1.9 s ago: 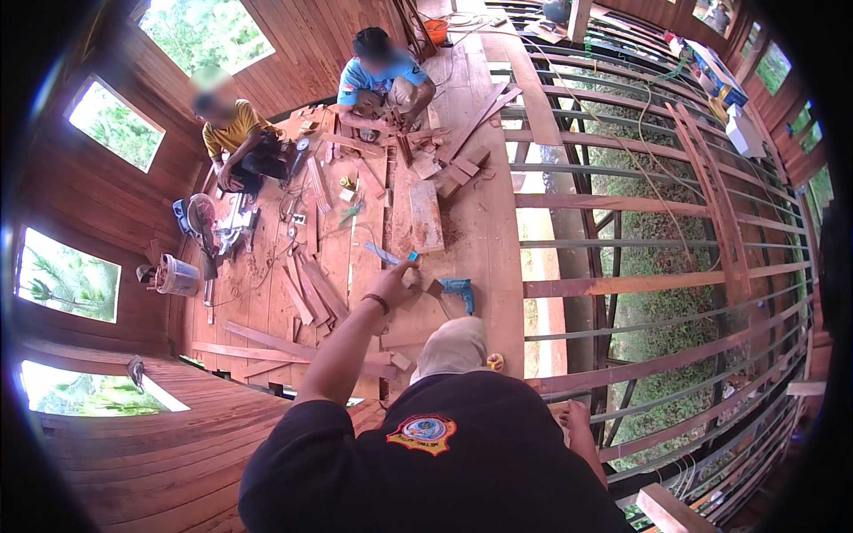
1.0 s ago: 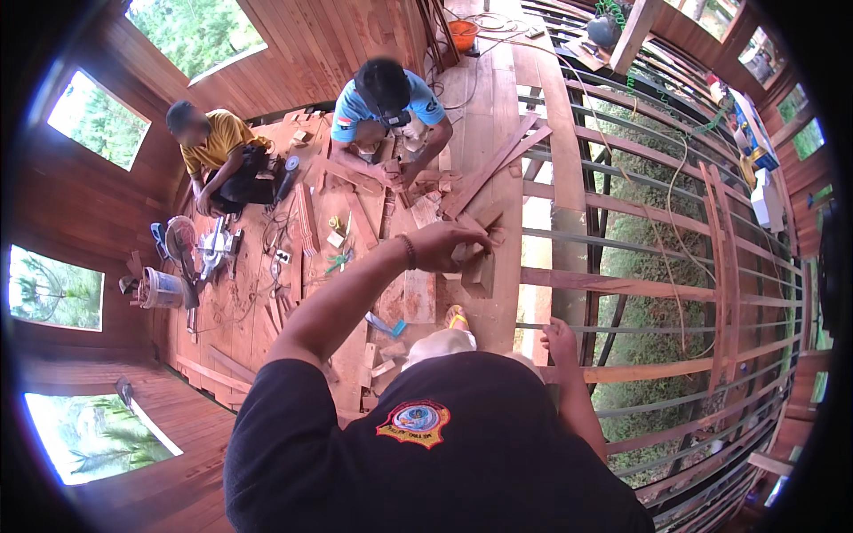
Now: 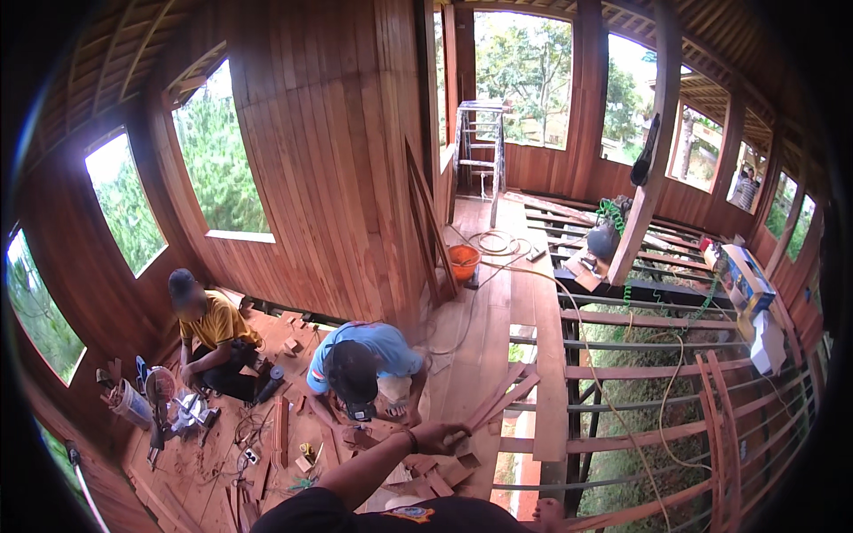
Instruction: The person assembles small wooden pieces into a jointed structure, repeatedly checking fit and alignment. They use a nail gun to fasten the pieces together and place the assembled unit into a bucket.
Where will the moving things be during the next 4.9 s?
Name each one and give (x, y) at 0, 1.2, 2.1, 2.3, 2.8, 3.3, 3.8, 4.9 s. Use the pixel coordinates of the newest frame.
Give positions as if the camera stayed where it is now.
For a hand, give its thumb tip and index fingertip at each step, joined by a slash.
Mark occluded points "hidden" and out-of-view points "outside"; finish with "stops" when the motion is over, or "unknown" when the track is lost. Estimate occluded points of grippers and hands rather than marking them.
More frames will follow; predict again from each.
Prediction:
bunch of wooden blocks and thin board: (457, 445) (451, 299) (494, 215) (498, 208) (525, 200) (530, 168) (538, 131) (499, 110)
left hand: (454, 451)/(469, 434) (455, 296)/(455, 284) (492, 212)/(500, 205) (499, 204)/(507, 198) (467, 219)/(467, 221) (473, 193)/(473, 194) (475, 205)/(475, 208) (490, 126)/(489, 126)
right hand: (539, 504)/(539, 498) (514, 389)/(515, 391) (498, 218)/(506, 210) (503, 209)/(509, 204) (531, 196)/(537, 197) (535, 167)/(540, 167) (541, 132)/(547, 132) (503, 111)/(508, 110)

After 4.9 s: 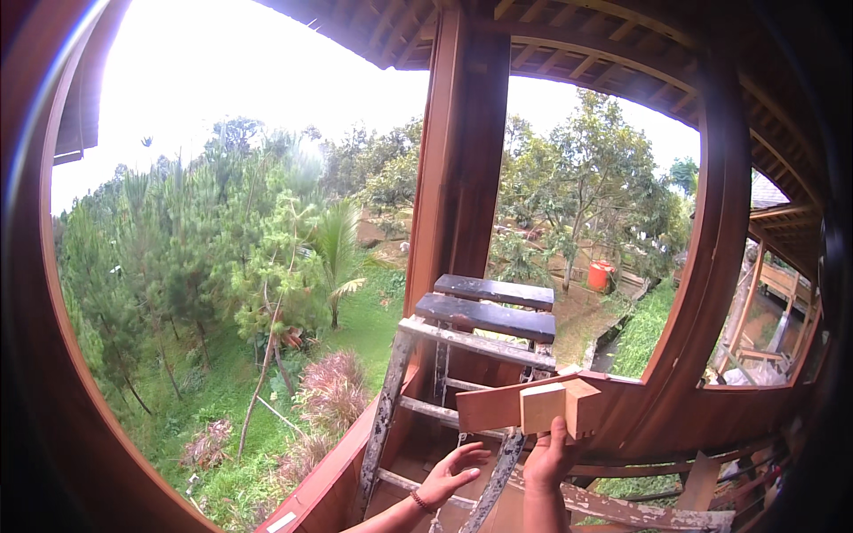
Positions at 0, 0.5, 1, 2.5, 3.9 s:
bunch of wooden blocks and thin board: (544, 406) (538, 374) (503, 393) (463, 389) (450, 398)
left hand: (478, 468)/(481, 445) (522, 389)/(527, 382) (483, 400)/(488, 388) (456, 401)/(457, 389) (453, 414)/(456, 396)
right hand: (558, 423)/(583, 407) (546, 392)/(558, 382) (502, 425)/(522, 405) unknown

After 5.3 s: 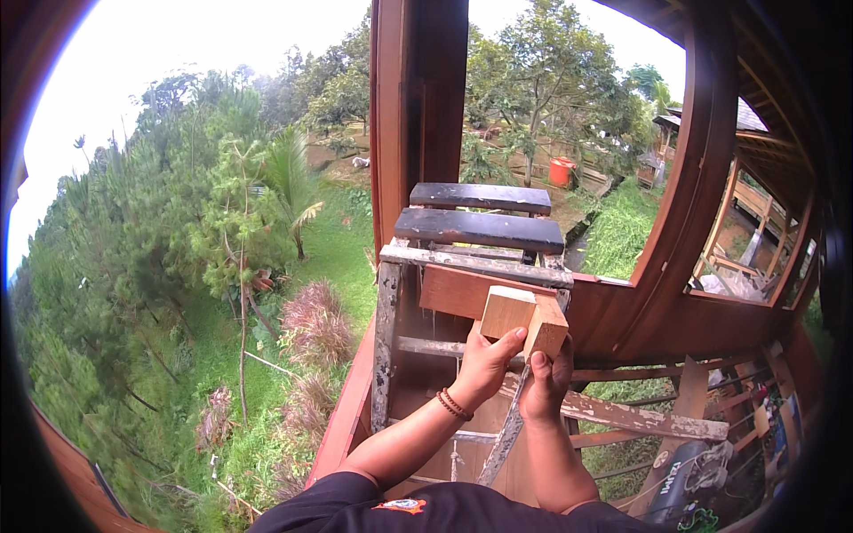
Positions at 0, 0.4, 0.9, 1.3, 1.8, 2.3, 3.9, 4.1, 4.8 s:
bunch of wooden blocks and thin board: (512, 313) (513, 318) (498, 323) (493, 327) (489, 329) (486, 334) (493, 351) (484, 344) (468, 346)
left hand: (521, 330)/(513, 306) (522, 336)/(517, 311) (505, 336)/(499, 314) (502, 341)/(494, 322) (497, 344)/(490, 322) (495, 351)/(493, 330) (473, 373)/(469, 341) (469, 372)/(463, 345) (471, 376)/(447, 355)
right hand: (541, 356)/(548, 321) (540, 359)/(548, 324) (521, 362)/(543, 317) (519, 365)/(533, 322) unknown

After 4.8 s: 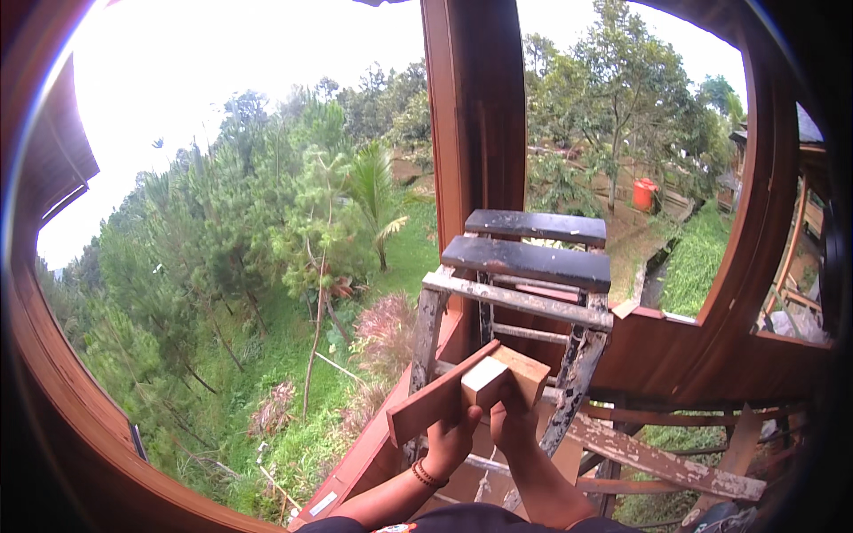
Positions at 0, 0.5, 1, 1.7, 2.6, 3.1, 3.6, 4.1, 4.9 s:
bunch of wooden blocks and thin board: (484, 381) (520, 364) (540, 385) (535, 393) (543, 414) (548, 434) (531, 426) (519, 434) (525, 458)
left hand: (477, 411)/(460, 387) (526, 396)/(508, 385) (531, 461)/(518, 407) (494, 445)/(492, 421) (522, 449)/(515, 414) (542, 467)/(518, 422) (515, 465)/(493, 434) (502, 463)/(481, 431) (503, 470)/(496, 443)
right hand: (490, 395)/(495, 372) (528, 374)/(528, 353) (556, 385)/(554, 363) (547, 396)/(552, 377) (552, 425)/(556, 401) (549, 452)/(551, 411) (550, 428)/(554, 400) (518, 464)/(530, 425) (533, 457)/(544, 425)

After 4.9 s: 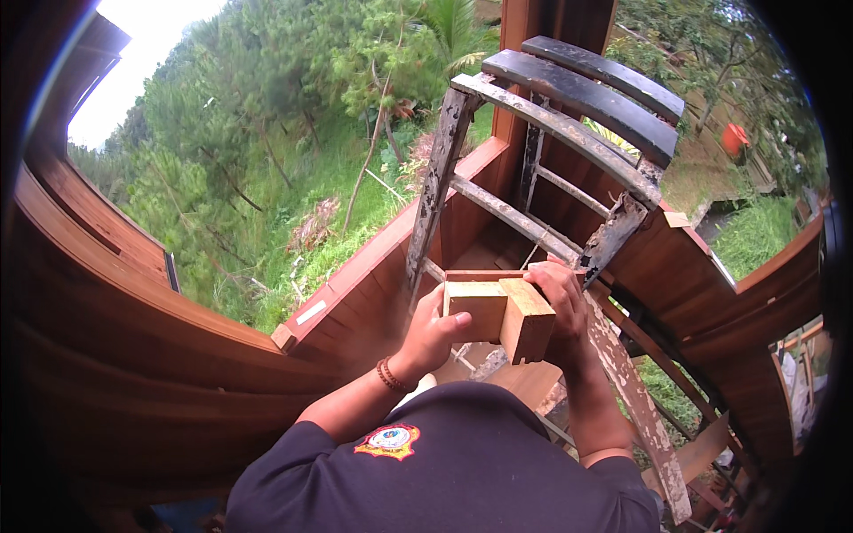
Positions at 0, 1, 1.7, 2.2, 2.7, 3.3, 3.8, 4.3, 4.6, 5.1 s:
bunch of wooden blocks and thin board: (498, 312) (487, 333) (482, 343) (483, 349) (480, 352) (480, 351) (479, 354) (474, 356) (471, 362) (469, 390)
left hand: (465, 315)/(477, 281) (463, 335)/(474, 307) (459, 340)/(473, 319) (455, 348)/(475, 326) (451, 347)/(474, 326) (452, 351)/(472, 326) (447, 348)/(470, 330) (444, 351)/(468, 331) (442, 351)/(467, 339) (445, 391)/(470, 362)
right hand: (511, 316)/(533, 278) (494, 340)/(509, 307) (492, 349)/(503, 321) (493, 354)/(505, 327) (487, 359)/(498, 333) (481, 358)/(502, 329) (493, 364)/(501, 328) (492, 356)/(496, 326) (493, 385)/(489, 332) (502, 390)/(482, 353)

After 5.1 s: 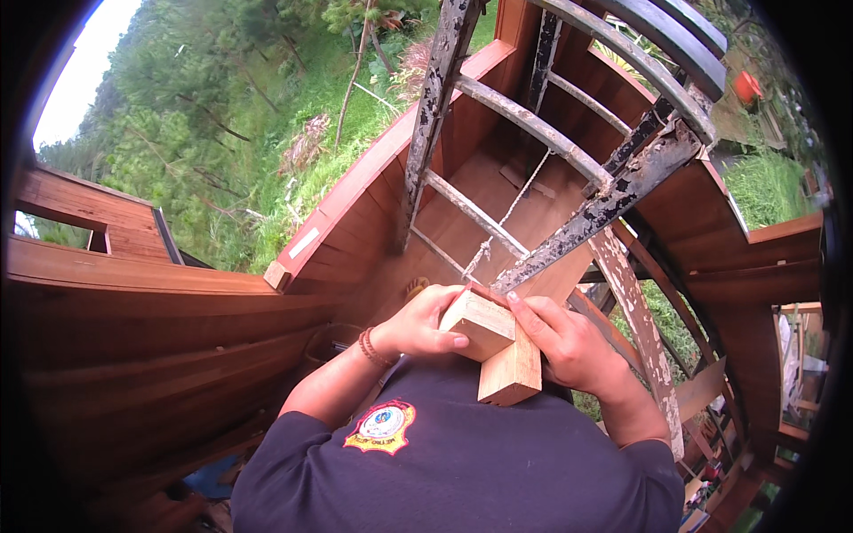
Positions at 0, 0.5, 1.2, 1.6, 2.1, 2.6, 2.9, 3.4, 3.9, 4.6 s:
bunch of wooden blocks and thin board: (494, 341) (505, 347) (511, 329) (518, 292) (567, 268) (518, 214) (437, 195) (443, 169) (507, 278) (455, 451)
left hand: (468, 346)/(494, 304) (473, 358)/(505, 308) (484, 330)/(517, 293) (500, 268)/(529, 256) (537, 257)/(559, 238) (517, 237)/(521, 183) (456, 218)/(420, 152) (439, 191)/(429, 130) (495, 276)/(501, 268) (490, 451)/(489, 443)
right hand: (532, 339)/(510, 297) (554, 389)/(525, 321) (546, 347)/(507, 345) (555, 304)/(519, 287) (598, 294)/(568, 276) (568, 231)/(515, 215) (489, 169)/(430, 80) (506, 147)/(474, 78) (513, 315)/(528, 276) (433, 442)/(465, 465)

